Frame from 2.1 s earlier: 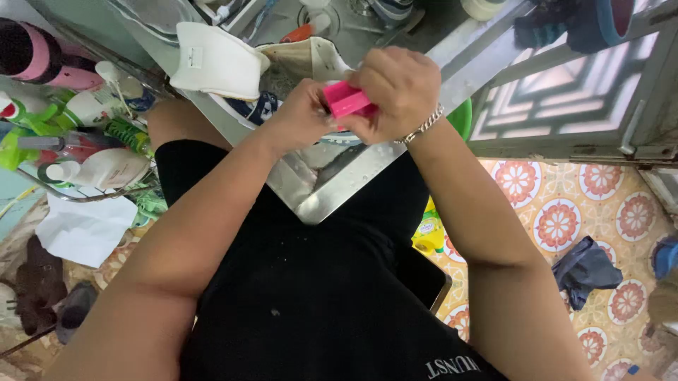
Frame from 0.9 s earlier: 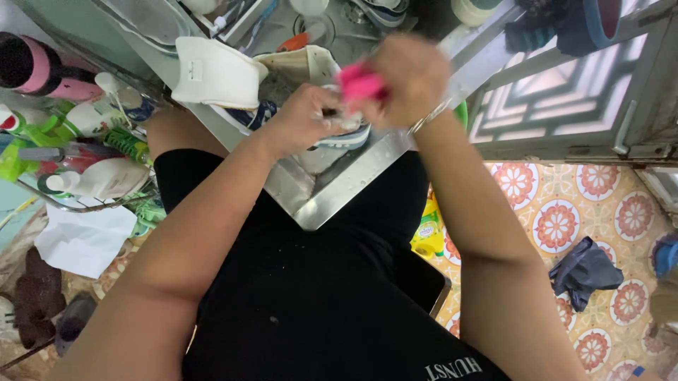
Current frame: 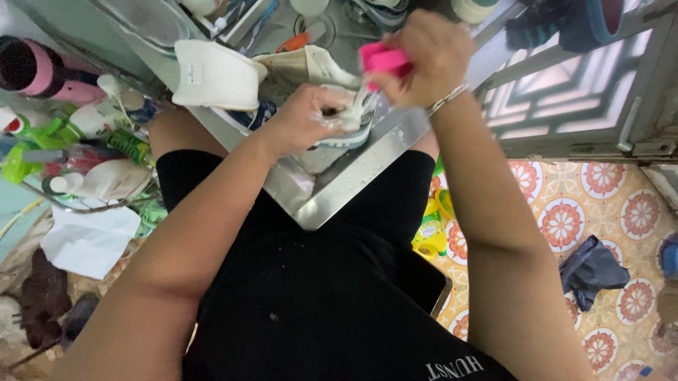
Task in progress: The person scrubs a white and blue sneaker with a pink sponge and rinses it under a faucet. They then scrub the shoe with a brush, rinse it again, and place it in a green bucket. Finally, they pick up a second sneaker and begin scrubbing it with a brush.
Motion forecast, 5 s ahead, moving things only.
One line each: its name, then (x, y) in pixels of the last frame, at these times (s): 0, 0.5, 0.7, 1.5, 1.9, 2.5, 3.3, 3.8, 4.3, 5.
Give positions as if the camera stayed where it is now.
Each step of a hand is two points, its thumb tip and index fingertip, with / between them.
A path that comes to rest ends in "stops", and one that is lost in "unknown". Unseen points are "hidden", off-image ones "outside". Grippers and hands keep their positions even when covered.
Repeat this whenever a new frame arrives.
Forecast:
white and blue sneaker: (293, 95) (291, 97) (293, 98) (291, 107) (291, 102) (292, 103) (318, 98) (316, 96) (314, 97) (308, 97)
pink scrubbing brush: (383, 61) (348, 114) (365, 86) (366, 101) (381, 72) (370, 88) (370, 110) (339, 108) (328, 124) (327, 126)
left hand: (351, 132)/(363, 109) (346, 132)/(356, 121) (349, 131)/(359, 117) (355, 143)/(363, 126) (354, 140)/(358, 125) (353, 142)/(361, 127) (335, 159)/(311, 131) (309, 164)/(314, 129) (323, 158)/(321, 130) (312, 166)/(316, 136)
right hand: (363, 71)/(395, 48) (335, 128)/(357, 97) (357, 87)/(374, 71) (353, 99)/(376, 87) (360, 84)/(395, 59) (351, 95)/(382, 76) (384, 90)/(372, 86) (323, 123)/(341, 100) (319, 142)/(325, 108) (320, 145)/(328, 128)

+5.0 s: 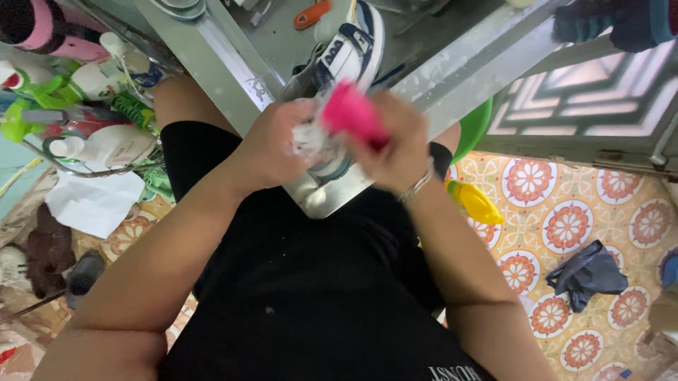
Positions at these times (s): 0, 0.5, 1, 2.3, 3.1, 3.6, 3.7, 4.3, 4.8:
white and blue sneaker: (334, 79) (335, 84) (336, 71) outside outside outside outside outside outside
pink scrubbing brush: (353, 114) (374, 101) (357, 102) hidden hidden hidden hidden hidden hidden
left hand: (331, 157)/(339, 123) (337, 158)/(336, 119) (328, 154)/(331, 113) outside outside outside outside outside outside
right hand: (342, 135)/(354, 116) (357, 118)/(372, 94) (342, 123)/(352, 91) outside outside outside outside outside outside

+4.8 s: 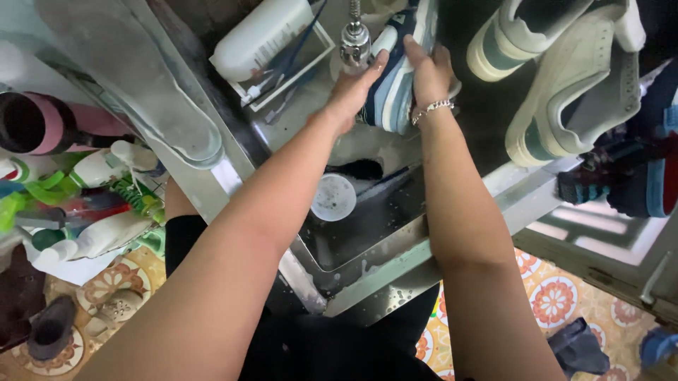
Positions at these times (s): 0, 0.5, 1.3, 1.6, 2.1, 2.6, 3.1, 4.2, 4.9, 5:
white and blue sneaker: (394, 64) (392, 63) (398, 62) (389, 64) (376, 80) (357, 114) (349, 137) (357, 100) (348, 96) (347, 95)
left hand: (384, 56)/(378, 54) (367, 61)/(364, 67) (356, 67)/(362, 74) (349, 56)/(354, 62) (385, 92)/(374, 91) (346, 84)/(349, 102) (354, 66)/(354, 56) (354, 47)/(346, 26) (329, 64)/(323, 52) (334, 83)/(320, 60)
right hand: (412, 39)/(421, 36) (400, 44)/(424, 31) (416, 38)/(436, 30) (410, 41)/(419, 39) (394, 54)/(378, 62) (366, 100)/(359, 106) (360, 134)/(355, 138) (368, 101)/(364, 105) (374, 87)/(373, 90) (377, 87)/(378, 89)

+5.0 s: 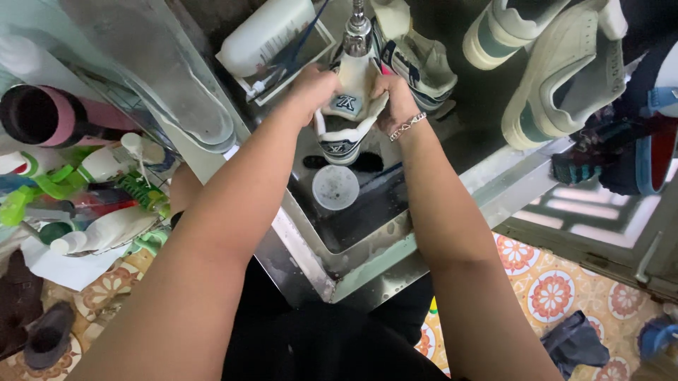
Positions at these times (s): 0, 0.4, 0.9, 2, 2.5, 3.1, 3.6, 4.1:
white and blue sneaker: (347, 95) (352, 99) (350, 96) (354, 87) (355, 86) (364, 86) (375, 80) (378, 75)
left hand: (335, 84)/(321, 62) (341, 91)/(339, 74) (337, 77)/(340, 80) (338, 72)/(344, 54) (341, 66)/(345, 55) (356, 75)/(357, 47) (348, 109)/(345, 105) (351, 72)/(353, 96)
right hand: (375, 87)/(377, 89) (353, 94)/(350, 92) (353, 103)/(362, 95) (395, 46)/(370, 53) (386, 47)/(361, 55) (373, 76)/(385, 65) (393, 65)/(405, 55) (395, 73)/(410, 63)

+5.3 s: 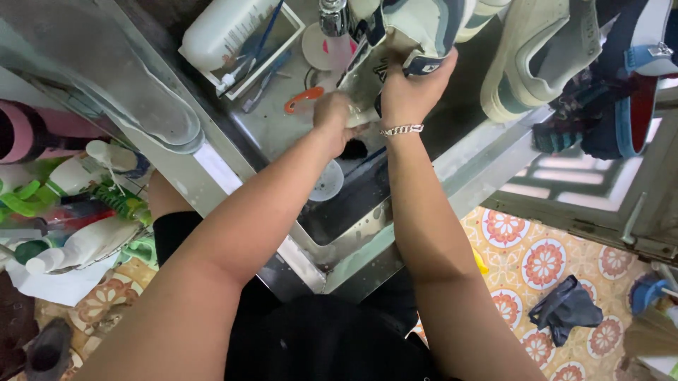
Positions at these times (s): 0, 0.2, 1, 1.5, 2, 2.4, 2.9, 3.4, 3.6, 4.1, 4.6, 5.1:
white and blue sneaker: (400, 51) (406, 53) (393, 88) (419, 60) (351, 101) (295, 217) (326, 228) (289, 215) (286, 219) (279, 203) stops
small white-headed brush: hidden hidden hidden hidden hidden hidden (336, 127) (362, 122) (374, 120) (374, 164) (355, 180) (347, 191)
left hand: (345, 98)/(351, 96) (354, 97)/(361, 91) (354, 45)/(380, 48) (366, 80)/(362, 57) (305, 110)/(303, 84) (243, 207)/(260, 196) (302, 244)/(349, 221) (302, 232)/(319, 203) (320, 236)/(328, 217) (328, 203)/(322, 182) (320, 196)/(325, 177) (319, 196)/(326, 178)
right hand: (394, 54)/(433, 36) (401, 52)/(446, 36) (412, 65)/(429, 67) (408, 66)/(480, 61) (405, 78)/(395, 79) (361, 40)/(364, 47) (356, 128)/(356, 113) (344, 156)/(348, 147) (388, 140)/(397, 137) (388, 199)/(386, 178) (365, 208)/(375, 196) (357, 213)/(366, 200)

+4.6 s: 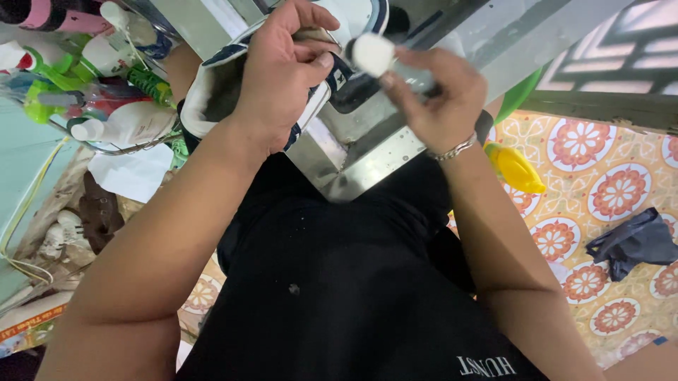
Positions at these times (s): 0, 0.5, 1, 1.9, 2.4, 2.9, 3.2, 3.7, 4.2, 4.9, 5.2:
small white-headed brush: (381, 57) (369, 74) (373, 58) (368, 62) (391, 34) (380, 50) (380, 53) (362, 73) (387, 43) (363, 79) (359, 77)
right hand: (388, 80)/(403, 61) (378, 90)/(391, 69) (387, 81)/(401, 60) (381, 72)/(385, 47) (409, 47)/(411, 18) (398, 61)/(401, 36) (398, 65)/(401, 38) (379, 81)/(377, 59) (401, 54)/(405, 30) (374, 89)/(379, 61) (376, 87)/(379, 60)

